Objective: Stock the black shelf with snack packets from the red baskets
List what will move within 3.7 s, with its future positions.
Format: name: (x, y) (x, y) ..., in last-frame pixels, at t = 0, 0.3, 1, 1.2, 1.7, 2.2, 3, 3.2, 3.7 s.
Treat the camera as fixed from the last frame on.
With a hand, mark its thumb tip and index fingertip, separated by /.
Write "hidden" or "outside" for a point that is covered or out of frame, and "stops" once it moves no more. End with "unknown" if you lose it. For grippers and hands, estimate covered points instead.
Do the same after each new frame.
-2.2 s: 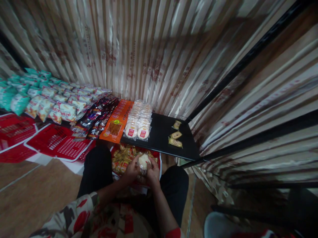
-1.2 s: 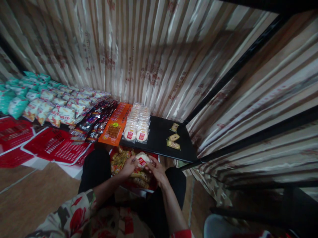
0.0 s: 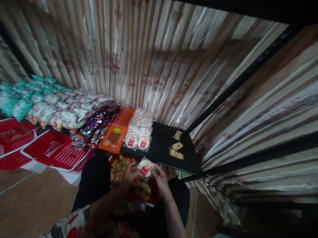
white round rice cracker packet with red label: (145, 168) (144, 168) (145, 153) (144, 150) (144, 146) stops
right hand: (151, 168)/(150, 164) (148, 166)/(147, 163) (148, 154)/(148, 153) (147, 152)/(147, 150) (147, 148)/(147, 147) (145, 149)/(152, 143) (142, 149)/(147, 140) (142, 149)/(147, 140) (145, 155)/(149, 147)

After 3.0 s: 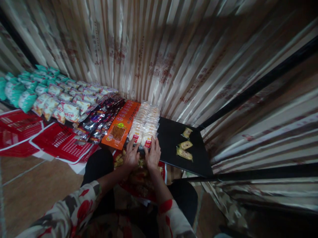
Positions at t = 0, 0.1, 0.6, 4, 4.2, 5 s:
left hand: (137, 152)/(140, 144) (137, 152)/(140, 145) (130, 168)/(136, 164) unknown
right hand: (146, 146)/(153, 137) (146, 146)/(153, 137) (150, 154)/(155, 145) (138, 164)/(139, 155) (143, 171)/(142, 163) (166, 162)/(166, 155)

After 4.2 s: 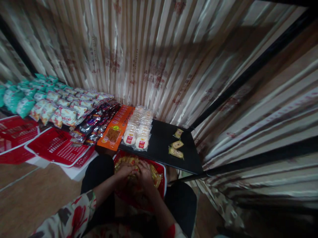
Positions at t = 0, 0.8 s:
left hand: (134, 168)/(134, 172) (161, 151)/(157, 152)
right hand: (137, 170)/(136, 163) (158, 159)/(158, 154)

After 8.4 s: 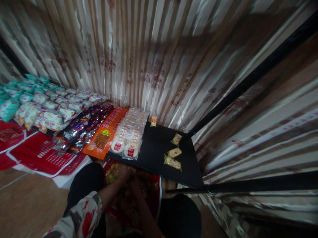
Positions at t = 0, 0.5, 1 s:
handful of small yellow snack packets: hidden (126, 181) (132, 188)
left hand: (130, 168)/(130, 168) (124, 173)/(124, 172) (129, 185)/(128, 182)

